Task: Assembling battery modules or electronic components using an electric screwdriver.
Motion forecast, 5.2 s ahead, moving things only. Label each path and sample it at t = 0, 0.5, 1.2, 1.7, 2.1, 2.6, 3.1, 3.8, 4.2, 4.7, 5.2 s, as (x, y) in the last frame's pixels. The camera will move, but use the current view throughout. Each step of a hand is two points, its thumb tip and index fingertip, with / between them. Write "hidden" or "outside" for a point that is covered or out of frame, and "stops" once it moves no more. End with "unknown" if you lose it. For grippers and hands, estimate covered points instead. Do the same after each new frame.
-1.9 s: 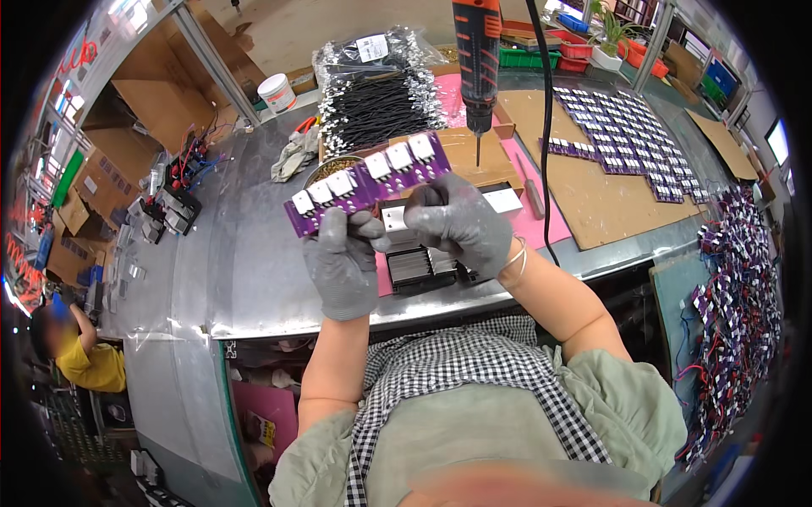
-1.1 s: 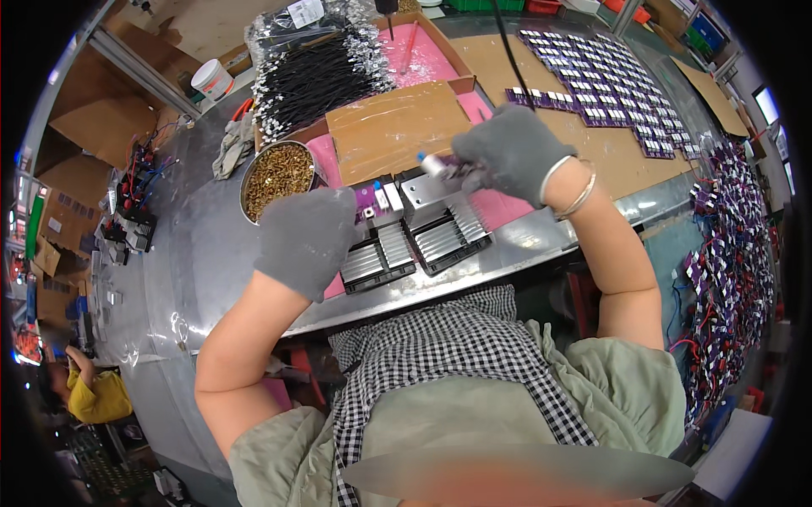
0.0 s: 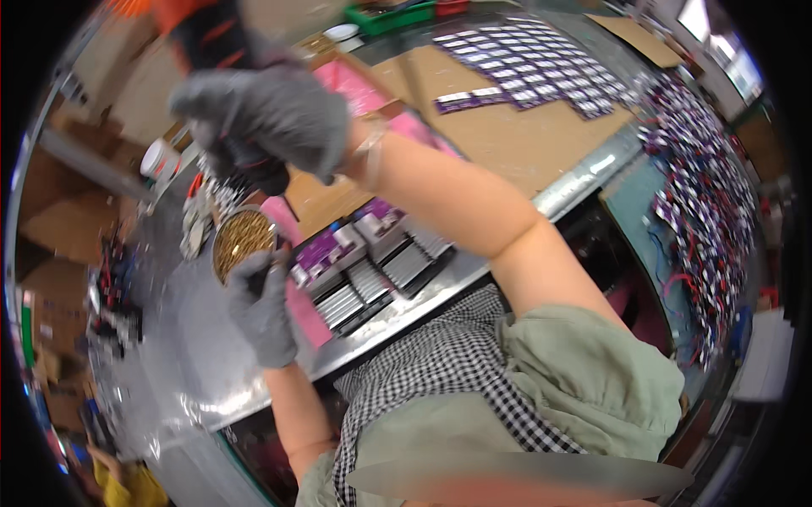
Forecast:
orange and black electric screwdriver: (218, 63) (224, 182) (298, 139) (299, 141) (305, 149) (295, 157) (286, 162) (252, 161) (219, 195) (246, 190) (273, 169)
left hand: (281, 266)/(263, 255) (302, 273)/(275, 254) (340, 277)/(316, 249) (339, 279)/(326, 253) (337, 276)/(322, 251) (342, 274)/(327, 251) (330, 271)/(314, 246) (233, 247)/(226, 227) (288, 270)/(246, 223) (315, 262)/(258, 211) (338, 263)/(312, 240)
right hand: (168, 101)/(184, 118) outside (425, 68)/outside (327, 158)/(278, 9) (262, 104)/(267, 106) (233, 107)/(259, 107) (217, 106)/(246, 102) (200, 71)/(236, 89) (184, 124)/(198, 131) (189, 97)/(189, 50) (234, 117)/(240, 118)

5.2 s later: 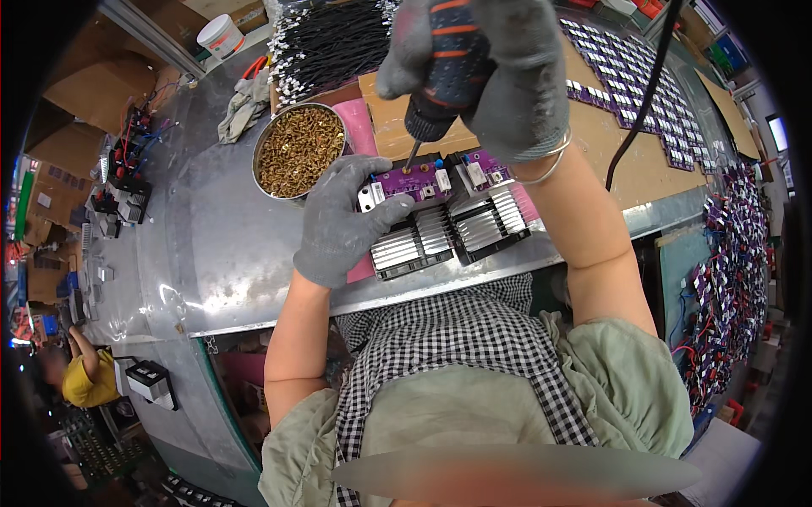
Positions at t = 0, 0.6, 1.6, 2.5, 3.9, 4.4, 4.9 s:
orange and black electric screwdriver: (449, 70) (428, 82) (422, 77) (435, 69) (390, 126) (378, 19) (375, 110)
left hand: (409, 203)/(384, 166) (297, 175)/(297, 155) (299, 167)/(302, 153) (325, 188)/(303, 140) (414, 203)/(350, 136) (412, 201)/(350, 129) (414, 204)/(349, 126)
right hand: outside outside outside/(369, 25) unknown

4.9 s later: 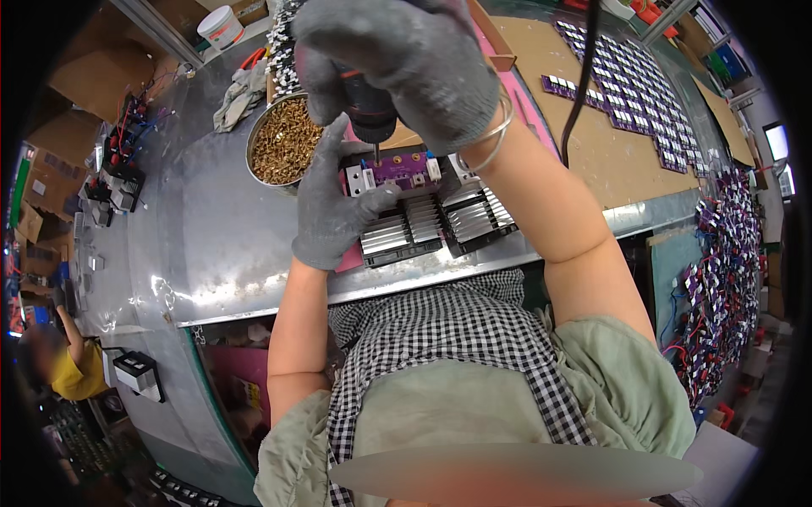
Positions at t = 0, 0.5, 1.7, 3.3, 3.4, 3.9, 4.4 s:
orange and black electric screwdriver: (368, 91) (382, 67) (403, 49) (510, 38) (520, 42) (525, 41) (612, 68)
left hand: (404, 193)/(342, 115) (408, 196)/(356, 124) (409, 203)/(383, 160) (313, 146)/(306, 120) (347, 164)/(344, 136) (332, 157)/(338, 129) (434, 158)/(413, 100)
right hand: (276, 81)/(237, 59) outside outside/(366, 26) unknown

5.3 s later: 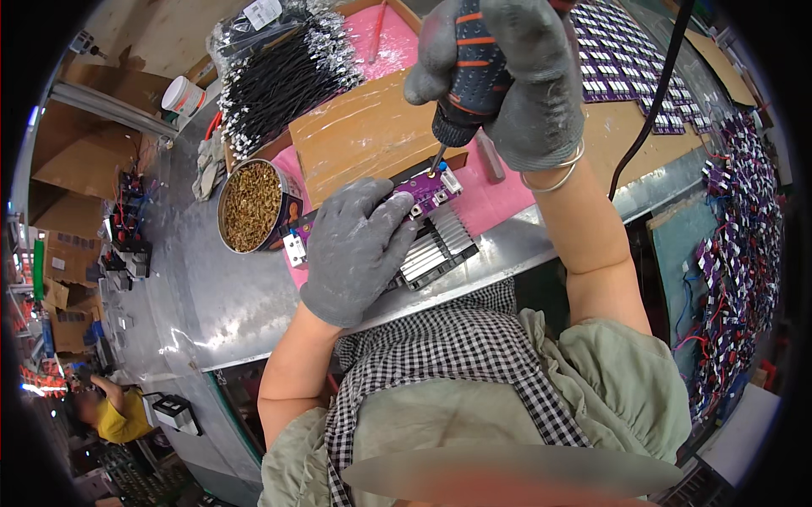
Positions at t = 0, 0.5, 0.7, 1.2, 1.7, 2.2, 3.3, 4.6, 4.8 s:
orange and black electric screwdriver: (477, 74) (466, 56) (510, 24) (430, 52) (358, 90) (389, 94) (455, 78) (424, 66) (382, 94)
small purple circuit board: (425, 191) (420, 191) (420, 191) (420, 191) (420, 191) (420, 191) (415, 192) (405, 202) (405, 202)
left hand: (409, 226)/(405, 196) (370, 213)/(363, 178) (250, 222)/(248, 203) (239, 205)/(231, 189) (243, 212)/(229, 190) (314, 272)/(227, 217) (411, 216)/(384, 184) (267, 213)/(259, 200) (321, 245)/(302, 224)
right hand: (528, 86)/outside outside unknown

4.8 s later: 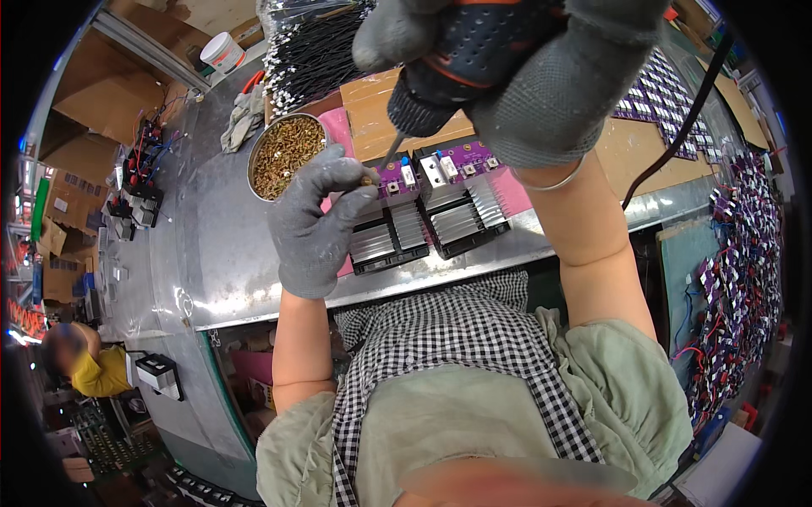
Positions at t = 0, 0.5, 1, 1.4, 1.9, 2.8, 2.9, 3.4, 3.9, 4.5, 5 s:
orange and black electric screwdriver: (467, 61) (502, 58) (528, 60) (498, 65) (517, 66) (528, 64) (528, 64) (528, 63) outside stops
black housing with aluminium heat sinks: (387, 232) (387, 232) (387, 232) (387, 232) (387, 232) (387, 232) (387, 232) (387, 232) (389, 231) (393, 162) (397, 167)
black housing with aluminium heat sinks: (463, 210) (463, 210) (463, 210) (463, 210) (463, 210) (463, 210) (463, 210) (463, 210) (463, 210) (484, 146) (516, 162)
left hand: (368, 196)/(355, 172) (419, 196)/(382, 132) (457, 187)/(421, 111) (463, 187)/(440, 150) (461, 187)/(438, 152) (459, 187)/(437, 150) (460, 188)/(436, 151) (459, 189)/(436, 151) (394, 211)/(381, 149) (423, 215)/(432, 196) (426, 246)/(444, 237)

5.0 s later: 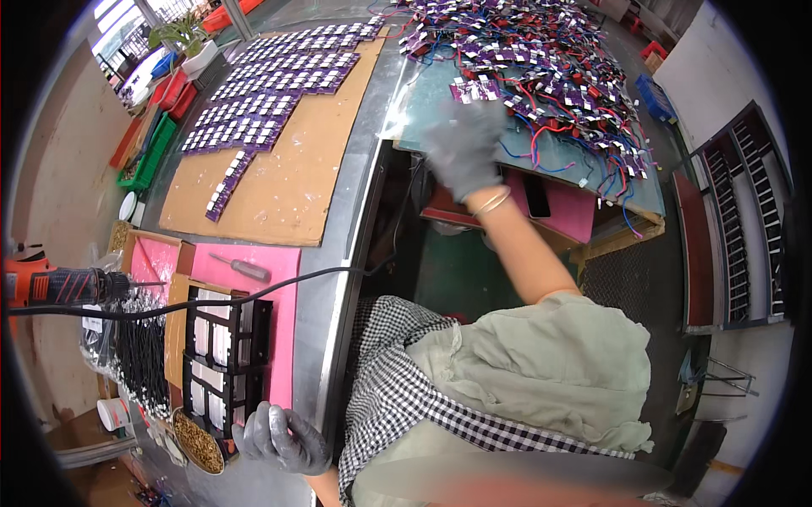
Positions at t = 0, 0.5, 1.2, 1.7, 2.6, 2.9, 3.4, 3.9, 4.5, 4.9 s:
orange and black electric screwdriver: (63, 284) (63, 284) (63, 284) (63, 284) (63, 284) (63, 284) (119, 288) (106, 320) (120, 456) (127, 457)
purple circuit board with red and blue wires: hidden hidden (268, 224) (205, 377) (180, 459) (197, 392) (204, 394) stops
left hand: (280, 412)/(271, 404) (290, 397)/(281, 389) (316, 322)/(209, 241) (254, 334)/(179, 298) (215, 444)/(166, 428) (216, 383)/(187, 382) (202, 423)/(178, 411) (217, 439)/(213, 436) (212, 439)/(204, 433) (194, 446)/(185, 442)
right hand: (422, 143)/(428, 134) (445, 102)/(475, 70) (298, 293)/(280, 65) (295, 409)/(179, 362) (117, 359)/(81, 312) (130, 287)/(103, 249) (72, 307)/(54, 214) (40, 311)/(42, 270) unknown

